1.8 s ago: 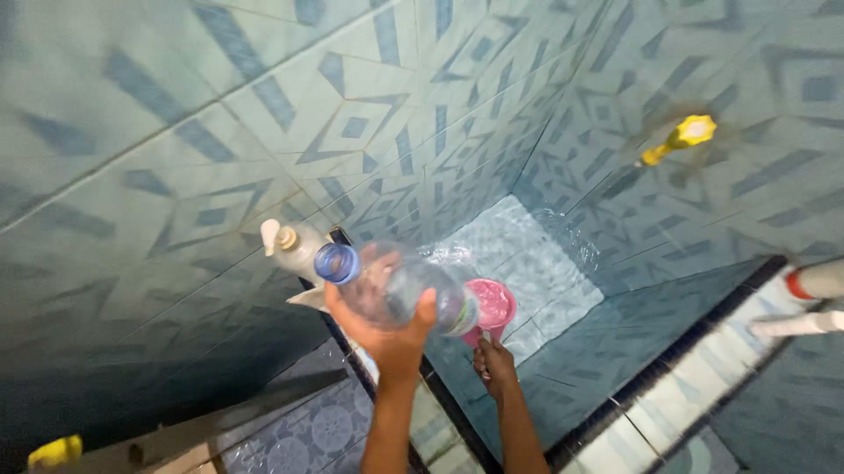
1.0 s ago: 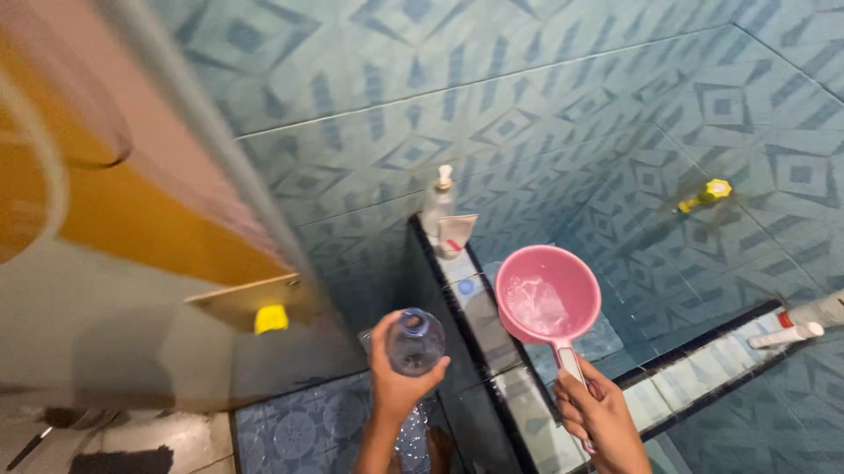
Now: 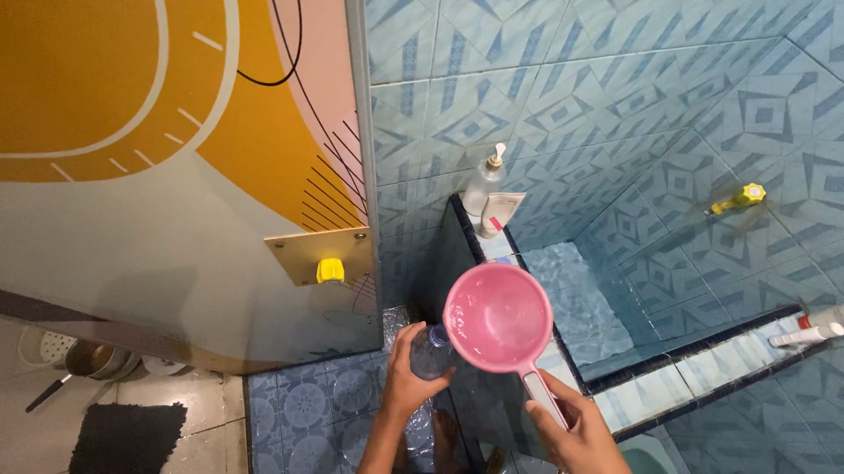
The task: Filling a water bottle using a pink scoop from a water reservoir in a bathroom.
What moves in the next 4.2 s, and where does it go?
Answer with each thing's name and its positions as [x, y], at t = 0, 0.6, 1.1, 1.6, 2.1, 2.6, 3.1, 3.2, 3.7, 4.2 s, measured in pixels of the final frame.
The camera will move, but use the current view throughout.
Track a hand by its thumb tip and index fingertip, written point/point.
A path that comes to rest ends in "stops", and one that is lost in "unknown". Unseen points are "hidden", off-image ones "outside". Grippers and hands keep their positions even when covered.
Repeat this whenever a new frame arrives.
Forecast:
left hand: [453, 372]/[423, 321] [451, 370]/[421, 321] [455, 365]/[427, 317] [463, 366]/[434, 317] [464, 369]/[435, 319] stops
right hand: [527, 403]/[530, 376] [532, 411]/[533, 381] [532, 404]/[537, 376] [540, 400]/[546, 369] [540, 398]/[548, 366] [540, 397]/[551, 365] [544, 397]/[554, 361] [543, 396]/[553, 360] [547, 393]/[556, 358] [549, 391]/[559, 354]

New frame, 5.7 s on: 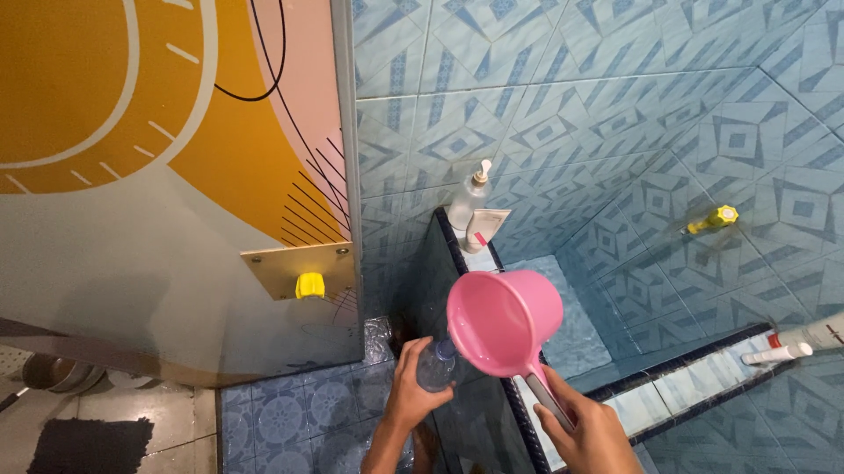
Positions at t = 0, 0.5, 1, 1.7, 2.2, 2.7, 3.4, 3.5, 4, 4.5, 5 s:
pink plastic water scoop: [502, 321] [503, 318] [504, 314] [503, 312] [502, 310] [500, 305] [603, 298] [595, 300] [546, 316] [532, 346] [530, 335]
clear plastic water bottle: [437, 366] [437, 364] [440, 365] [441, 363] [442, 363] [446, 357] [473, 339] [477, 333] [509, 299] [461, 340] [499, 309]
left hand: [452, 386]/[431, 337] [453, 386]/[432, 336] [455, 387]/[434, 336] [457, 385]/[436, 334] [458, 384]/[437, 334] [462, 376]/[439, 327] [491, 354]/[467, 307] [497, 350]/[471, 301] [531, 319]/[498, 268] [428, 300]/[438, 305] [476, 274]/[481, 280]
right hand: [536, 407]/[547, 362] [535, 406]/[545, 360] [534, 405]/[542, 356] [534, 407]/[537, 353] [532, 410]/[535, 351] [534, 414]/[534, 354] [595, 350]/[590, 351] [590, 341]/[584, 347] [540, 329]/[537, 345] [515, 349]/[528, 357] [516, 363]/[531, 351]

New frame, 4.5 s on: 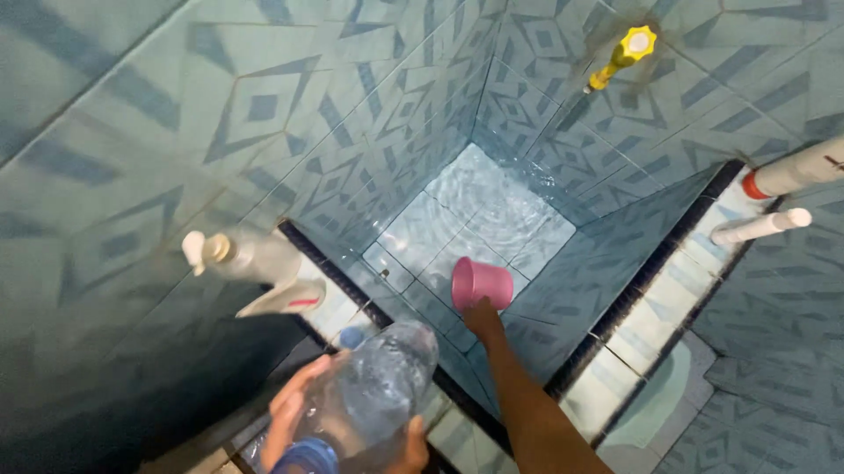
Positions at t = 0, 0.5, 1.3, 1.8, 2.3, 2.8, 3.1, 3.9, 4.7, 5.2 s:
pink plastic water scoop: [481, 284] [476, 271] [439, 264] [454, 306] [432, 427] [392, 461] [397, 463] outside outside outside
clear plastic water bottle: [367, 398] [394, 335] [336, 387] outside outside outside outside outside outside outside
left hand: [295, 386]/[321, 365] [339, 317]/[360, 300] [304, 379]/[284, 338] outside outside outside outside outside outside outside
right hand: [464, 300]/[483, 296] [473, 311]/[484, 288] [447, 300]/[447, 301] [482, 391]/[472, 358] outside outside outside outside outside outside

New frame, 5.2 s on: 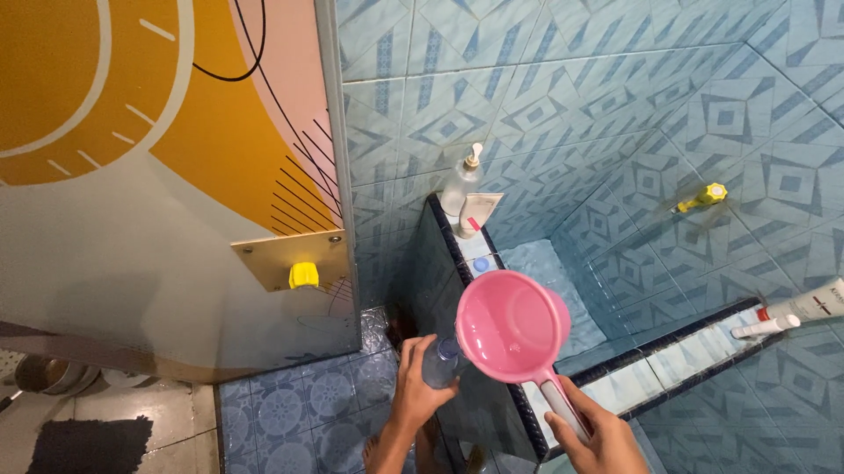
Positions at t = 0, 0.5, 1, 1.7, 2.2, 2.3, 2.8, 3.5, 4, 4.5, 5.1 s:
pink plastic water scoop: [510, 327] [509, 325] [508, 325] [504, 326] [495, 326] [496, 326] [494, 327] [500, 322] [495, 318] [491, 318] [492, 311]
right hand: [550, 414]/[562, 381] [547, 412]/[563, 378] [546, 411]/[560, 373] [544, 409]/[556, 370] [537, 409]/[548, 367] [537, 408]/[549, 366] [534, 410]/[544, 364] [537, 403]/[547, 361] [534, 403]/[541, 357] [529, 404]/[535, 354] [530, 402]/[533, 348]

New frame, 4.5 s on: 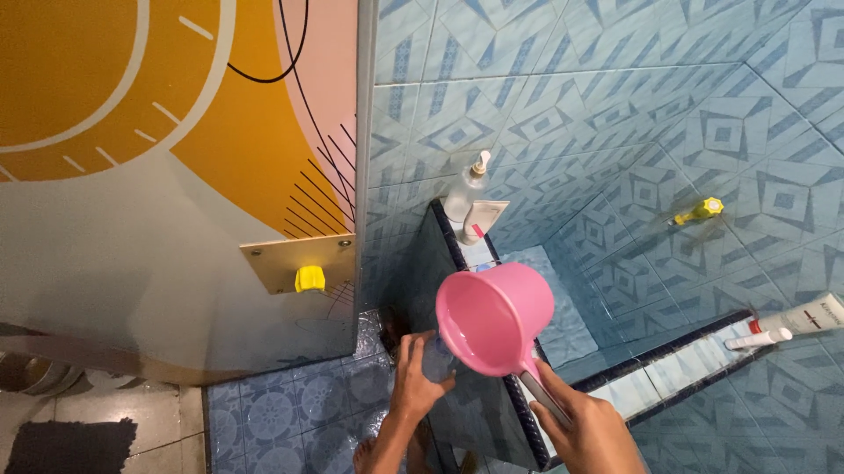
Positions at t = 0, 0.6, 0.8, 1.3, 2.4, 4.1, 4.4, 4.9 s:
pink plastic water scoop: [494, 319] [497, 312] [494, 312] [497, 306] [540, 282] [516, 317] [547, 297] [586, 307]
clear plastic water bottle: [438, 358] [439, 357] [439, 356] [443, 353] [450, 344] [395, 390] [466, 324] [539, 298]
left hand: [454, 377]/[434, 332] [454, 377]/[434, 332] [454, 375]/[434, 331] [456, 371]/[436, 327] [463, 359]/[447, 319] [369, 393]/[372, 377] [482, 335]/[459, 297] [553, 317]/[544, 264]
right hand: [530, 405]/[538, 355] [532, 403]/[536, 350] [531, 404]/[536, 349] [532, 406]/[534, 346] [562, 375]/[577, 340] [516, 340]/[516, 337] [547, 333]/[545, 329] [587, 359]/[580, 345]

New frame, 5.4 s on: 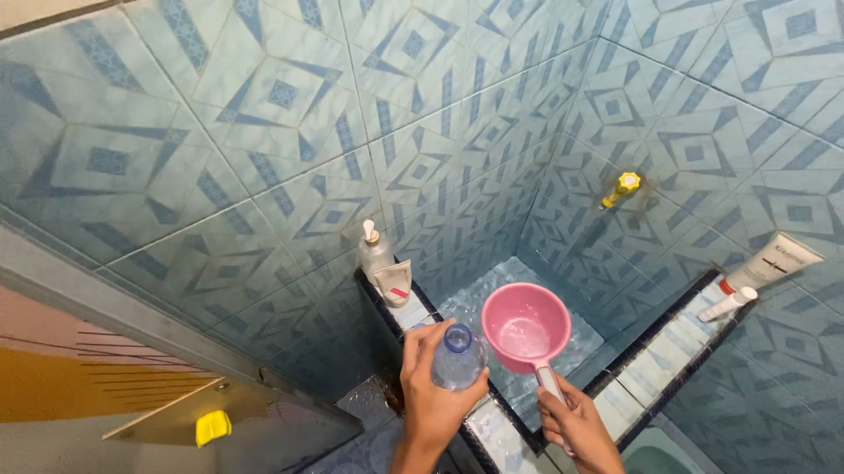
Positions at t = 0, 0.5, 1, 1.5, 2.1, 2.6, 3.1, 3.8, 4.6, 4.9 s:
pink plastic water scoop: [526, 327] [516, 329] [505, 328] [456, 350] [422, 401] [420, 409] stops
clear plastic water bottle: [458, 358] [456, 370] [431, 377] [378, 432] [370, 465] [367, 468] [367, 471] [366, 471] [367, 468] [369, 465]
left hand: [481, 372]/[451, 319] [498, 395]/[429, 338] [464, 395]/[415, 352] [403, 450]/[357, 415] outside/[353, 438] outside/[348, 443] outside/[347, 449] stops
right hand: [539, 393]/[534, 373] [533, 404]/[529, 378] [528, 411]/[525, 381] [502, 453]/[494, 409] outside/[477, 447] outside/[480, 452] outside/[476, 450] outside/[479, 451] outside/[477, 447] outside/[474, 446]

